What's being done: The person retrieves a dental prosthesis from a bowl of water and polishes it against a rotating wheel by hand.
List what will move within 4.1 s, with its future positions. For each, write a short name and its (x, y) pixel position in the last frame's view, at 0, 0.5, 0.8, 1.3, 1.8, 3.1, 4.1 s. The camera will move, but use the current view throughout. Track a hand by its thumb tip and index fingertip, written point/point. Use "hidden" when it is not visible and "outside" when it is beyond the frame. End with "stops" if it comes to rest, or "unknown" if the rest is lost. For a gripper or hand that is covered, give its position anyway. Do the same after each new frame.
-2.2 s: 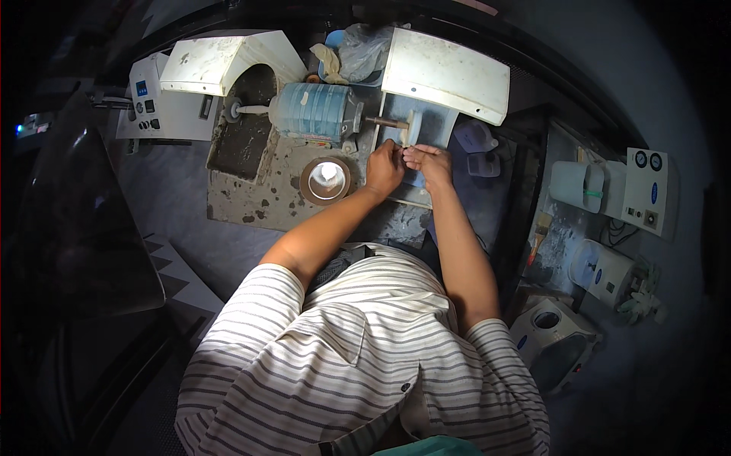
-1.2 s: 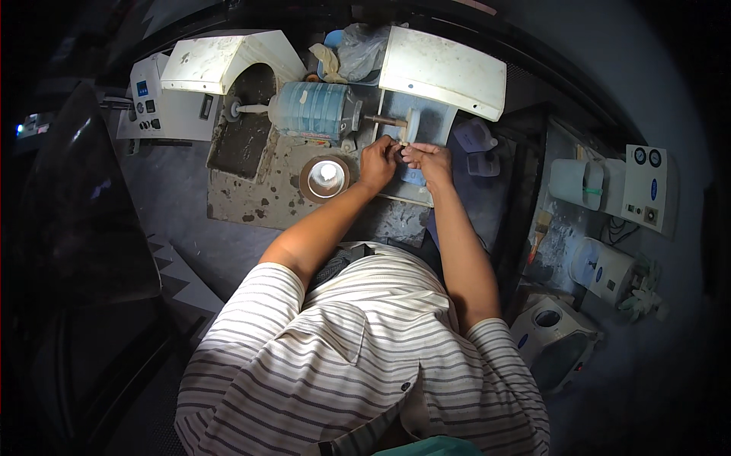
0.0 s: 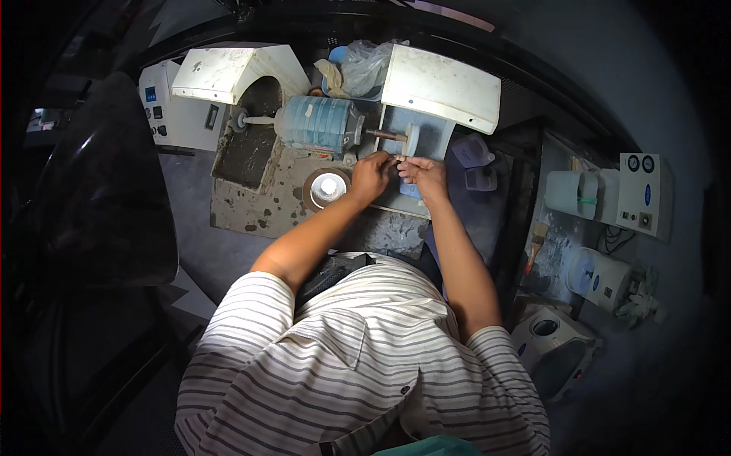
small pink dental prosthesis: (400, 158) (384, 169) (372, 175) (352, 184) (346, 185) (394, 162) (403, 160)
left hand: (389, 165)/(391, 161) (370, 174)/(373, 170) (363, 181)/(359, 179) (337, 193)/(336, 183) (337, 193)/(333, 191) (384, 167)/(388, 161) (393, 161)/(396, 157)
right hand: (404, 163)/(403, 161) (397, 174)/(393, 167) (388, 178)/(382, 169) (369, 188)/(362, 178) (362, 193)/(357, 182) (395, 164)/(391, 163) (404, 160)/(400, 162)

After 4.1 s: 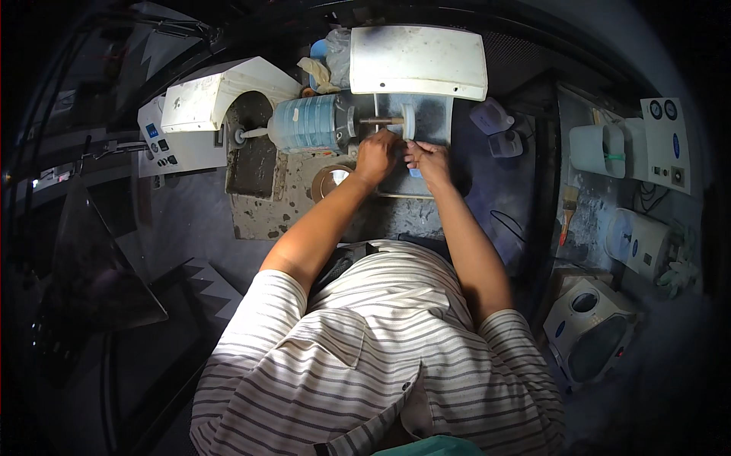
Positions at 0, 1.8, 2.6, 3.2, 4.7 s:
blue polishing compound block: (415, 172) (419, 152) (416, 167) stops
right hand: (409, 142)/(407, 144) (416, 154)/(425, 145) (414, 141)/(413, 141) stops

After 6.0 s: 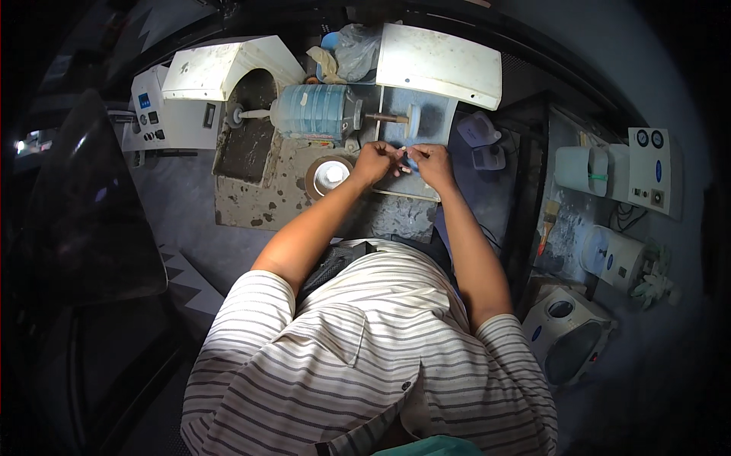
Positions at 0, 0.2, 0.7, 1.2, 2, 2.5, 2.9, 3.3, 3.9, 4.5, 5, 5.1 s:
small pink dental prosthesis: (403, 150) (403, 155) (413, 156) (417, 140) (421, 146) (421, 150) (417, 143) stops
left hand: (403, 153)/(400, 158) (403, 157)/(403, 152) (408, 152)/(409, 154) (407, 139)/(409, 135) (413, 142)/(415, 143) (414, 142)/(417, 143) (410, 138)/(412, 140) (404, 132)/(406, 132) (408, 141)/(408, 138) (402, 132)/(404, 131) (404, 131)/(408, 131) (407, 134)/(410, 134)
right hand: (410, 150)/(410, 149) (406, 154)/(406, 155) (418, 154)/(420, 156) (428, 132)/(429, 125) (432, 143)/(432, 136) (436, 144)/(432, 144) (429, 136)/(426, 139) (424, 129)/(422, 126) (428, 139)/(427, 133) (425, 129)/(426, 127) stops

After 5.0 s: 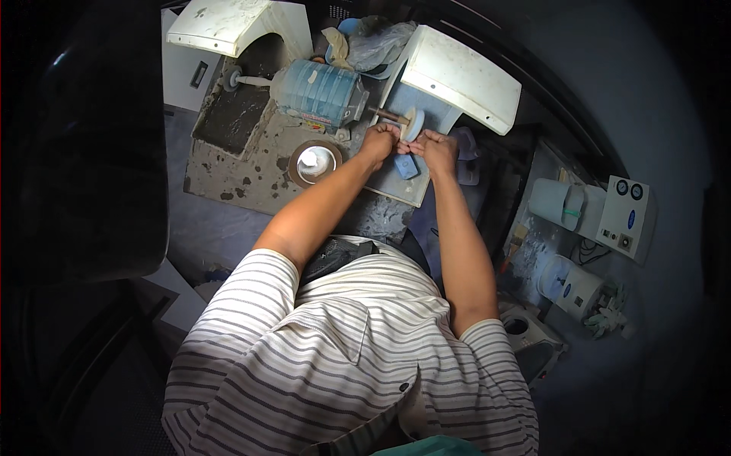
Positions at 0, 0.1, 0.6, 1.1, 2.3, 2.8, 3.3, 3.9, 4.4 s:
right hand: (419, 133)/(420, 130) (419, 135)/(419, 133) (420, 133)/(420, 131) (421, 134)/(423, 132) (427, 152)/(422, 141) (423, 150)/(420, 142) (427, 148)/(426, 141) (425, 147)/(426, 141) (420, 141)/(423, 134)

